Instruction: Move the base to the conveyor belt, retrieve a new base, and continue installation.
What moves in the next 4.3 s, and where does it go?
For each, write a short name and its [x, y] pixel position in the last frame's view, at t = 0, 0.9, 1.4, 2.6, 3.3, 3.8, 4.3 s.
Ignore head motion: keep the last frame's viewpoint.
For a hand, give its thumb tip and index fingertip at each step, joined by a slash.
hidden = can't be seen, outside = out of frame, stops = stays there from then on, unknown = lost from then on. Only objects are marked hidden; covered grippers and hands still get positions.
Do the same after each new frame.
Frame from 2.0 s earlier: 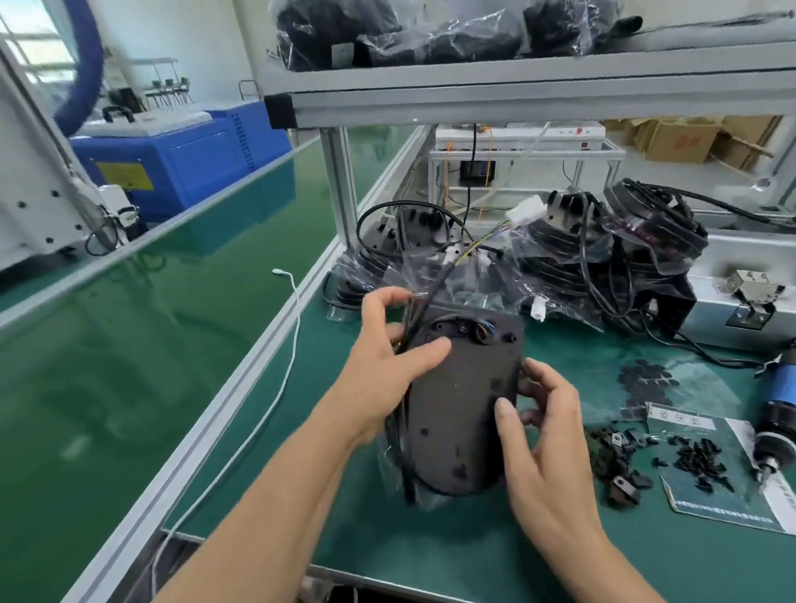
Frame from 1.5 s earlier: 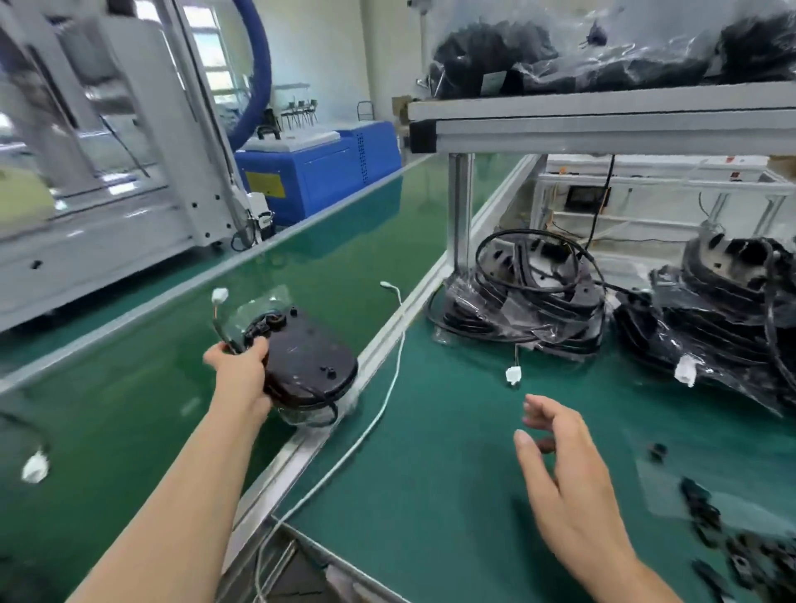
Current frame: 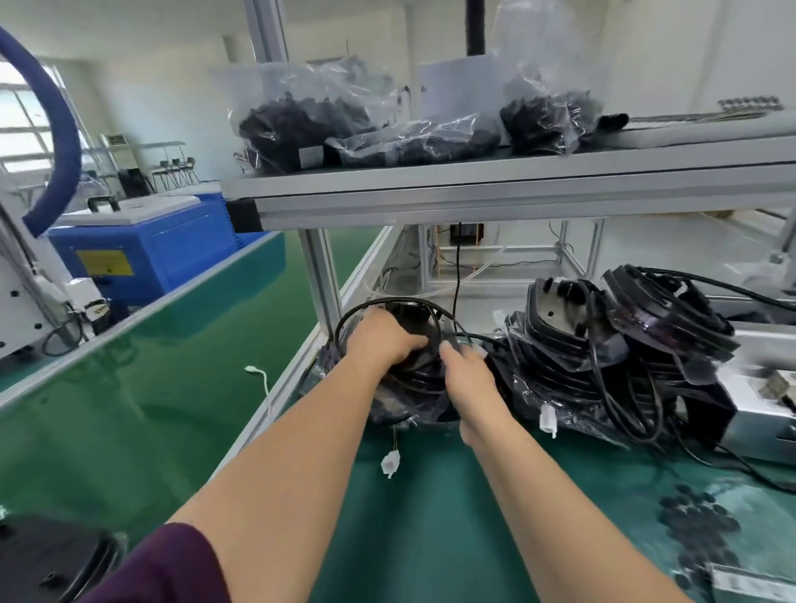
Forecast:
black oval base with cable: [417, 348] outside outside outside outside outside outside
small black cable clip: hidden hidden hidden hidden hidden [557, 520] [466, 531]
left hand: [430, 336]/[392, 327] [454, 586]/[437, 559] outside/[452, 601] [453, 555]/[453, 564] [446, 557]/[458, 553] [447, 552]/[459, 555] [457, 549]/[447, 540]
right hand: [446, 343]/[453, 343] [528, 568]/[526, 506] [531, 529]/[503, 499] [598, 561]/[588, 565] [627, 568]/[600, 571] [567, 531]/[558, 532] [488, 513]/[455, 491]

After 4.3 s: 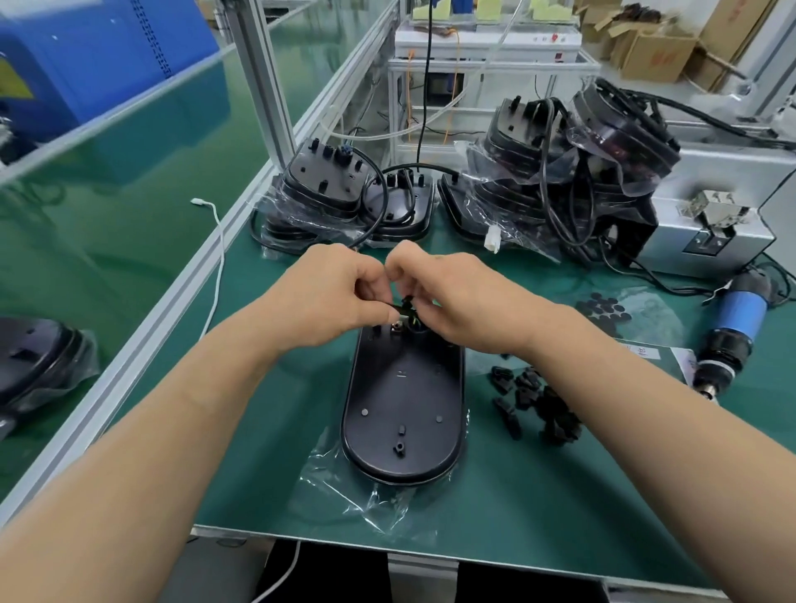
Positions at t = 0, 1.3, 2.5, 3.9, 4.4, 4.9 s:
small black cable clip: [405, 307] [400, 325] [394, 320] [414, 309] [407, 317] [411, 319]
left hand: [396, 319]/[388, 312] [400, 311]/[393, 332] [388, 327]/[390, 327] [398, 323]/[407, 333] [410, 327]/[396, 313] [414, 324]/[416, 326]
right hand: [426, 294]/[398, 276] [418, 327]/[402, 305] [395, 321]/[399, 317] [417, 300]/[418, 283] [415, 310]/[414, 297] [545, 301]/[529, 293]

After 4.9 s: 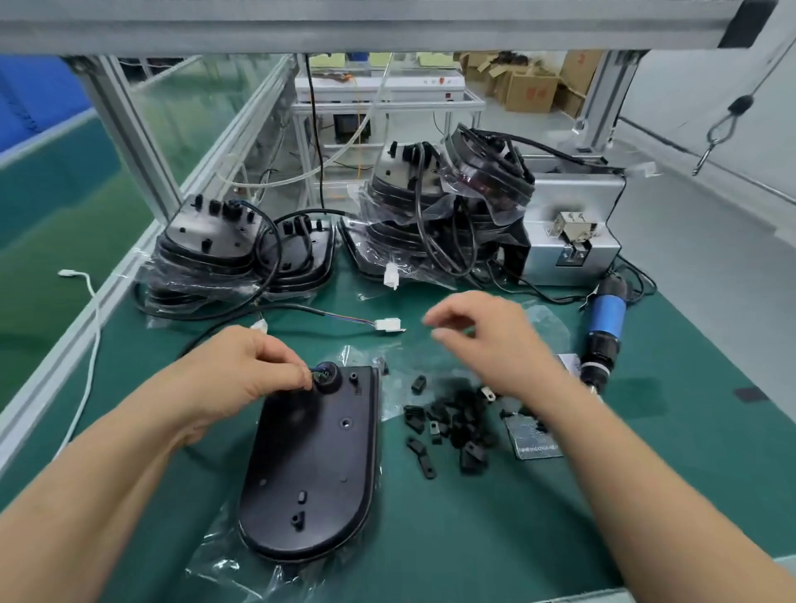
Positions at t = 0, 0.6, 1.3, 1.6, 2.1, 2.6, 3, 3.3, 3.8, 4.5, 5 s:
black oval base with cable: [313, 458] [314, 457] [311, 464] [312, 460] [311, 453] [319, 446] stops
small black cable clip: [308, 374] [309, 372] [301, 380] [303, 376] [294, 362] [297, 354] [310, 355] [302, 364] [298, 366] [305, 365] [303, 373]
left hand: [312, 379]/[314, 381] [314, 386]/[310, 380] [292, 384]/[303, 369] [294, 378]/[305, 365] [286, 359]/[293, 354] [292, 399]/[293, 364] [295, 397]/[291, 368] [292, 396]/[293, 375] [290, 397]/[292, 371] [301, 372]/[297, 365] [294, 373]/[286, 363]
right hand: [439, 333]/[423, 328] [492, 411]/[497, 404] [306, 376]/[310, 361] [307, 375]/[309, 361] [293, 363]/[292, 351] [292, 353]/[293, 357] [306, 354]/[309, 352] [301, 362]/[303, 367] [297, 366]/[304, 360] [297, 355]/[307, 359] [553, 342]/[632, 347]

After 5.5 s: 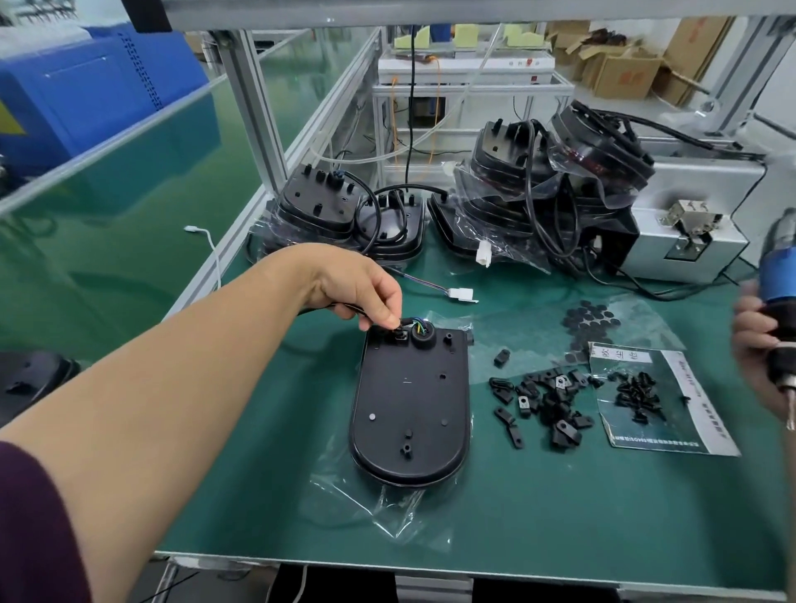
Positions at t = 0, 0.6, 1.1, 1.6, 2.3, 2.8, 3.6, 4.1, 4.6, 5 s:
black oval base with cable: hidden hidden [403, 405] [402, 402] [401, 402] [403, 400] [404, 402] [410, 414] [428, 435] [433, 438]
blue and black electric screwdriver: hidden hidden [502, 304] [497, 302] [495, 304] [489, 308] [479, 308] [492, 282] [496, 240] [499, 239]
small black cable clip: hidden hidden [405, 329] [409, 324] [408, 327] [408, 327] [410, 328] [410, 335] [407, 353] [413, 355]

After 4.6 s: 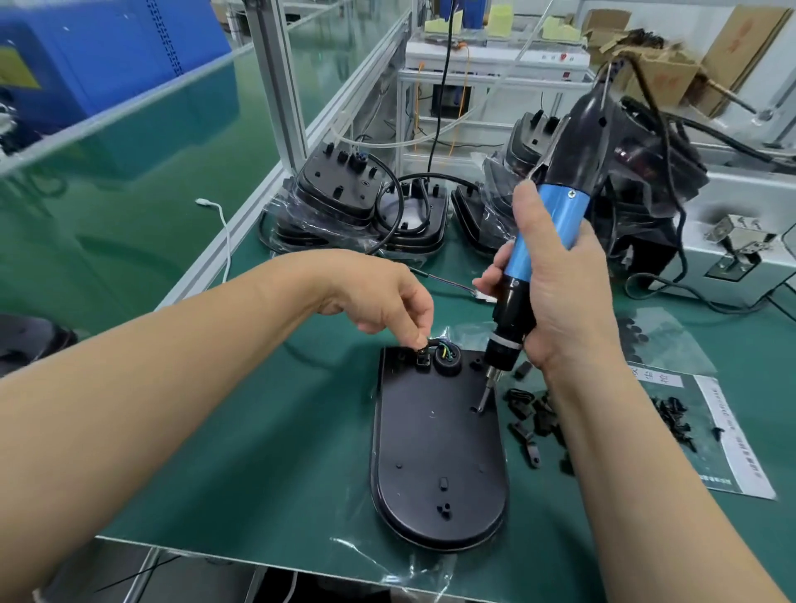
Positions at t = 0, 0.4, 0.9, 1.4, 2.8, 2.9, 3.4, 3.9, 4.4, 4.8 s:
blue and black electric screwdriver: [545, 242] [555, 239] [555, 272] [572, 272] [555, 217] [556, 220] [554, 219] [550, 224] [536, 214] [529, 213]
small black cable clip: [423, 354] [430, 357] [437, 360] stops
left hand: [418, 345]/[416, 341] [421, 348]/[417, 351] [428, 351]/[430, 351] [428, 351]/[430, 350] [434, 354]/[432, 352] stops
right hand: [519, 183]/[520, 213] [532, 158]/[539, 193] [557, 184]/[543, 223] [583, 179]/[565, 222] [527, 140]/[548, 156] [527, 142]/[548, 156] [517, 147]/[541, 159] [513, 150]/[540, 159] [488, 149]/[510, 157] [470, 159]/[498, 162]

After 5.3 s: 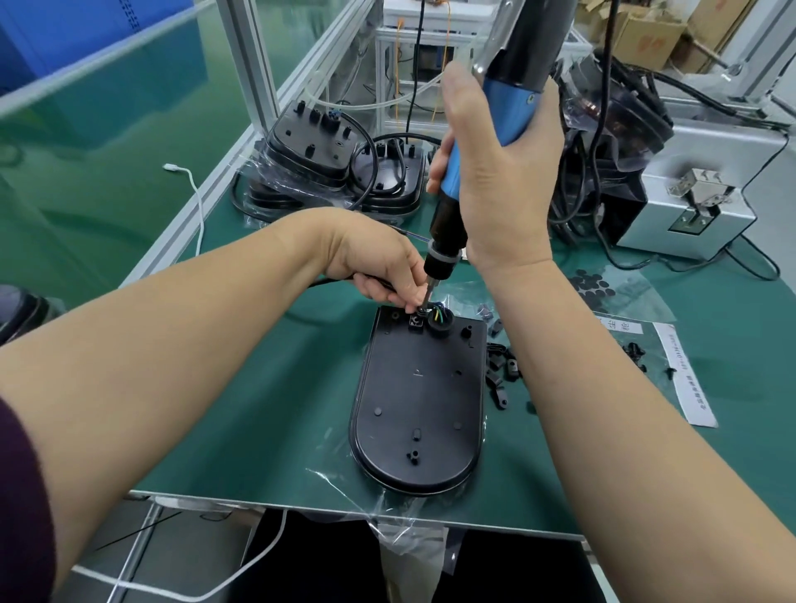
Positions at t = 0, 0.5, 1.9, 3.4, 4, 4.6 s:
black oval base with cable: [419, 399] [420, 399] [419, 402] [370, 380] [370, 389] [377, 410]
blue and black electric screwdriver: [490, 137] [485, 134] [441, 148] [726, 313] [697, 318] [703, 334]
small black cable clip: [417, 317] [417, 318] [416, 319] [395, 308] [385, 314] [385, 323]
left hand: [409, 303]/[406, 308] [406, 306]/[404, 309] [409, 311]/[389, 306] [384, 309]/[407, 300] [388, 295]/[382, 305] [356, 316]/[387, 310]
right hand: [442, 76]/[470, 98] [445, 66]/[472, 97] [391, 128]/[425, 125] [788, 226]/[726, 268] [668, 269]/[723, 279] [376, 342]/[391, 326]

